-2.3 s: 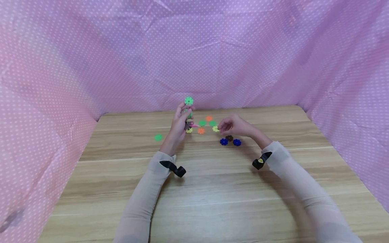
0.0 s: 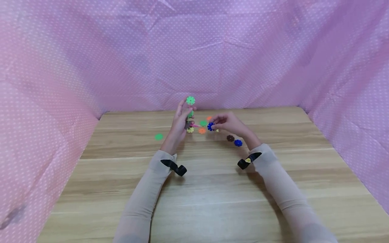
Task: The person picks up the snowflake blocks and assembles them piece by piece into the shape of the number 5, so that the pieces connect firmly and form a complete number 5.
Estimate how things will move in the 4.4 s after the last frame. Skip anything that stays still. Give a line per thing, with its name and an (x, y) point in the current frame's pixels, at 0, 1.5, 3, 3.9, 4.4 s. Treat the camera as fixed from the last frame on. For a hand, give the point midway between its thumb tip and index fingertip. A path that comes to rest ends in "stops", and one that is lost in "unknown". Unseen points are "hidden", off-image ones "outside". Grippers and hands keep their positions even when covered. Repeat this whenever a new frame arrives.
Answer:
green and pink snowflake block assembly: (191, 113) (188, 111) (192, 110) (192, 111) (184, 107)
dark blue snowflake block: (211, 126) (199, 125) (206, 120) (205, 120) (198, 116)
left hand: (187, 102) (188, 101) (194, 108) (203, 120) (195, 116)
right hand: (210, 125) (198, 124) (205, 117) (204, 119) (209, 114)

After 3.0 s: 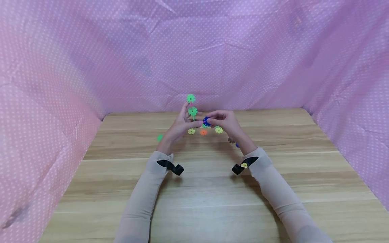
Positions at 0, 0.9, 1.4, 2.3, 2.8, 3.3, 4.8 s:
green and pink snowflake block assembly: (193, 111) (193, 113) (185, 109) stops
dark blue snowflake block: (207, 122) (205, 122) (199, 118) stops
dark blue snowflake block: (238, 145) (238, 145) (238, 145) (239, 143) (239, 143) (240, 144) (209, 120)
left hand: (195, 110) (204, 122) (196, 118) stops
right hand: (206, 118) (205, 120) (210, 115) (237, 142) (239, 146) (239, 145) (209, 119)

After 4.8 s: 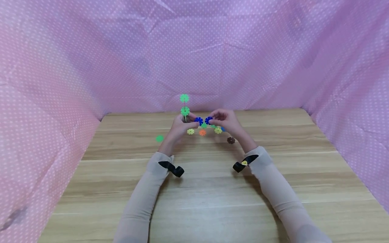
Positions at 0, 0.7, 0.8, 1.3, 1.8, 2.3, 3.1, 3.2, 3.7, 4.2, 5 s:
right hand: (208, 119) (208, 120) (207, 120) (206, 120) (205, 122) (205, 120) (204, 122) (204, 122) (204, 123) (204, 122) (228, 132)

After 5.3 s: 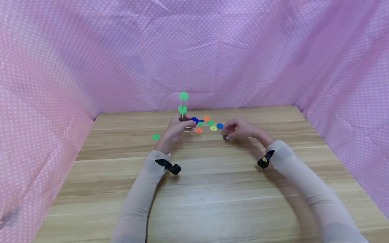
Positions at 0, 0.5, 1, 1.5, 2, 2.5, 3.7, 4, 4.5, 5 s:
brown snowflake block: (226, 137) (226, 137) (226, 137) (226, 137) (219, 127) (208, 118) (205, 119) stops
right hand: (224, 135) (224, 138) (224, 138) (225, 138) (219, 131) (208, 116) (205, 117) stops

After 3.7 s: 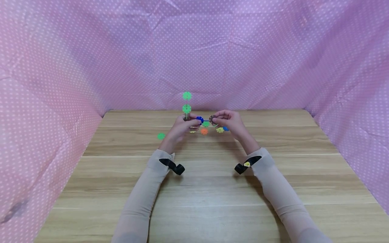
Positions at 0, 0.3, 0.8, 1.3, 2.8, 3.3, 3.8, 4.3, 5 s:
pink snowflake block: hidden hidden hidden hidden (191, 122) (190, 120) (188, 117) (187, 115) (184, 116)
dark blue snowflake block: (200, 120) (200, 120) (199, 119) (199, 119) (197, 122) (194, 121) (193, 121) (192, 118) (189, 120)
dark blue snowflake block: (206, 121) (206, 121) (206, 120) (206, 120) (203, 123) (199, 124) (198, 124) stops
brown snowflake block: (212, 120) (212, 120) (211, 120) (211, 120) (208, 123) (205, 126) (203, 127) (201, 126) (199, 128)
left hand: (198, 120) (198, 120) (200, 119) (201, 119) (192, 115) (187, 106) (186, 109) (190, 113) (188, 117)
right hand: (212, 118) (212, 118) (212, 117) (211, 119) (210, 122) (206, 126) (204, 126) (202, 127) (200, 128)

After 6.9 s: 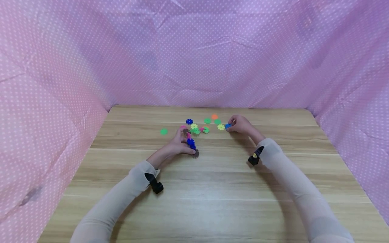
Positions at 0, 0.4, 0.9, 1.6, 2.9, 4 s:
light blue snowflake block: (228, 126) (222, 132) (206, 143) (202, 146) (200, 148) (198, 147)
right hand: (227, 127) (222, 132) (206, 145) (202, 149) (201, 151) (198, 149)

